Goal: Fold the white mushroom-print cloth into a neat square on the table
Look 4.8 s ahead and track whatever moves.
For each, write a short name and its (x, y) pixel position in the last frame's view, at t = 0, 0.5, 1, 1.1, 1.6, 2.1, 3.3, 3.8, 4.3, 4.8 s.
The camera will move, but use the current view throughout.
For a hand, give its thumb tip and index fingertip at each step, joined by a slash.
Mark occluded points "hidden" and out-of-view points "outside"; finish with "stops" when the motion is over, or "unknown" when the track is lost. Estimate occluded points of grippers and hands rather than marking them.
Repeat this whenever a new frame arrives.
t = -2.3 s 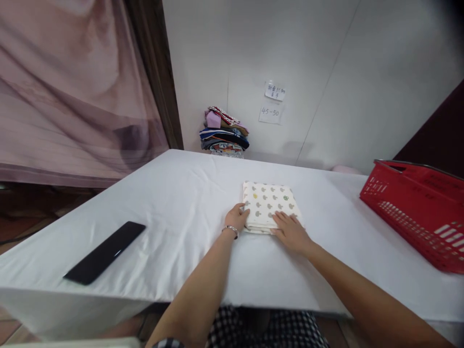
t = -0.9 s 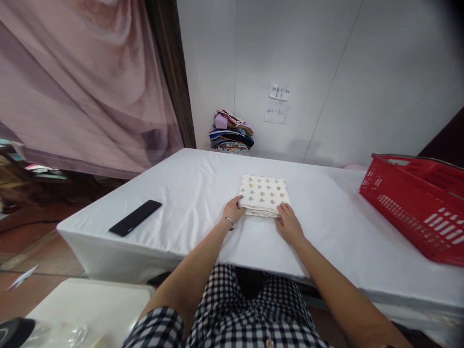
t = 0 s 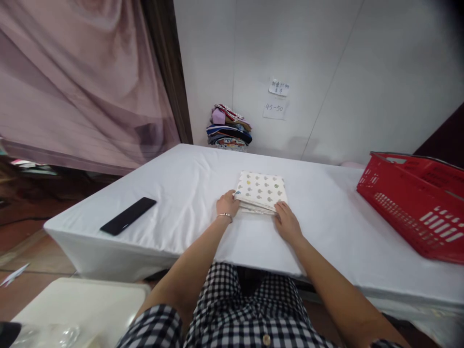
white mushroom-print cloth: (261, 192) (259, 192) (261, 192) (260, 192) (259, 191) (258, 190) (259, 191) (259, 191) (258, 198) (253, 209)
left hand: (236, 201)/(236, 194) (233, 204)/(233, 199) (251, 197)/(250, 187) (254, 199)/(251, 190) (251, 201)/(246, 192) (250, 201)/(246, 192) (263, 213)/(274, 204) (267, 209)/(271, 196) (260, 218)/(271, 209) (254, 237)/(266, 224)
right hand: (277, 216)/(273, 205) (279, 217)/(272, 206) (278, 217)/(272, 206) (278, 217)/(271, 205) (271, 202)/(270, 192) (269, 192)/(269, 189) (282, 197)/(284, 193) (283, 193)/(282, 190) (286, 192)/(287, 191) (286, 194)/(289, 192)

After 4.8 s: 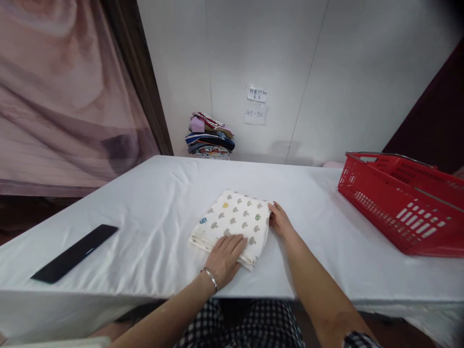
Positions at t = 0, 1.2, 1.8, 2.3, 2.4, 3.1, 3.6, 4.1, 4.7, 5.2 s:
white mushroom-print cloth: (234, 225) (254, 242) (253, 219) (236, 199) stops
left hand: (235, 259)/(248, 242) (222, 216)/(225, 217) (220, 198)/(226, 201) unknown
right hand: (269, 204)/(273, 201) (256, 200)/(259, 195) (263, 190)/(269, 183) (257, 194)/(257, 191) (261, 195)/(261, 193) (232, 212)/(230, 209) (232, 213)/(228, 209) (232, 214)/(228, 209) (232, 213)/(228, 209) (235, 210)/(232, 208)

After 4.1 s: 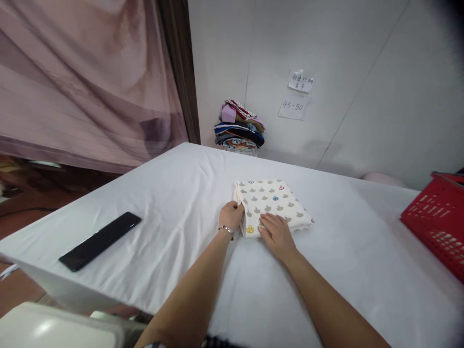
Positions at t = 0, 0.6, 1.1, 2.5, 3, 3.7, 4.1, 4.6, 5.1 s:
white mushroom-print cloth: (270, 205) (270, 205) (268, 204) (303, 220) stops
left hand: (240, 207)/(240, 214) (241, 207)/(241, 210) (241, 206)/(240, 207) (251, 211)/(248, 209) (263, 218)/(264, 216) (265, 219)/(268, 216) (272, 211)/(269, 210) (267, 213)/(267, 214) (274, 213)/(269, 213)
right hand: (262, 228)/(257, 221) (262, 228)/(257, 221) (266, 224)/(262, 220) (326, 203)/(328, 196) (279, 220)/(277, 216) (285, 216)/(279, 216) stops

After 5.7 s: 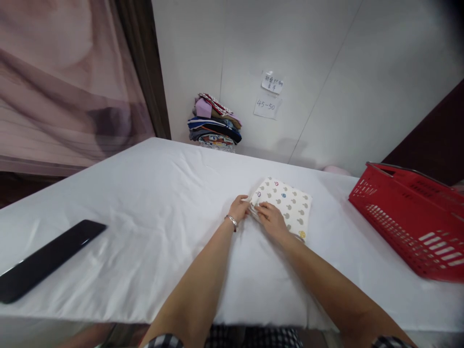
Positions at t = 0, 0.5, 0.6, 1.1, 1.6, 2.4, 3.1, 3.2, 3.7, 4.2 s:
white mushroom-print cloth: (281, 206) (280, 206) (279, 205) (281, 207) (274, 214) (275, 215) stops
left hand: (252, 203)/(249, 198) (248, 203)/(248, 204) (248, 203)/(247, 203) (252, 203)/(250, 203) (244, 232)/(244, 232) (250, 232)/(249, 227) (250, 203)/(249, 206) (248, 199)/(249, 200) (246, 195)/(247, 194) (247, 189)/(248, 186)
right hand: (260, 213)/(253, 208) (271, 237)/(262, 221) (276, 241)/(265, 228) (306, 223)/(312, 218) (299, 224)/(303, 211) (298, 219)/(297, 207) (260, 209)/(260, 199) stops

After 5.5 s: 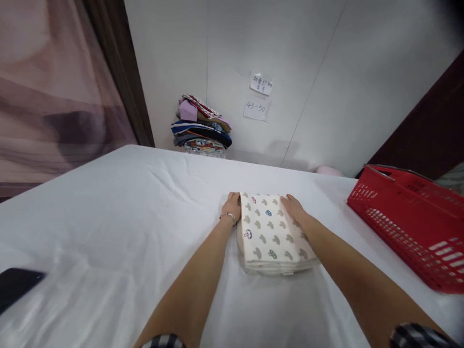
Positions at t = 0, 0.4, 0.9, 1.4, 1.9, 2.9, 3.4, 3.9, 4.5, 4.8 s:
left hand: (243, 203)/(245, 198) (239, 198)/(240, 197) (237, 197)/(239, 195) (233, 195)/(234, 196) (233, 195)/(234, 195) (231, 199)/(232, 200) (238, 212)/(237, 216) (240, 214)/(235, 211) (247, 215)/(240, 227) (243, 215)/(236, 228)
right hand: (283, 196)/(285, 194) (281, 197)/(283, 197) (280, 197)/(279, 195) (276, 199)/(276, 192) (260, 208)/(257, 199) (246, 215)/(241, 204) (246, 215)/(241, 206) (247, 221)/(244, 211) (247, 265)/(239, 239) (257, 234)/(250, 227)

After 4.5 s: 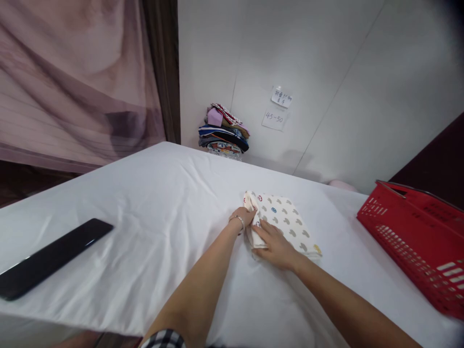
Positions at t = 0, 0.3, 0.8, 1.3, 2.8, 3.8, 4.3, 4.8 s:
left hand: (258, 209)/(251, 219) (255, 209)/(248, 219) (256, 212)/(249, 223) (254, 222)/(248, 225) (255, 213)/(249, 221) (257, 215)/(249, 219) (255, 217)/(247, 217) (255, 227)/(245, 219)
right hand: (256, 249)/(251, 228) (267, 224)/(261, 219) (282, 216)/(274, 211) (268, 238)/(260, 225) (251, 203)/(249, 196) (270, 239)/(266, 224) (298, 233)/(297, 222) (301, 244)/(300, 232)

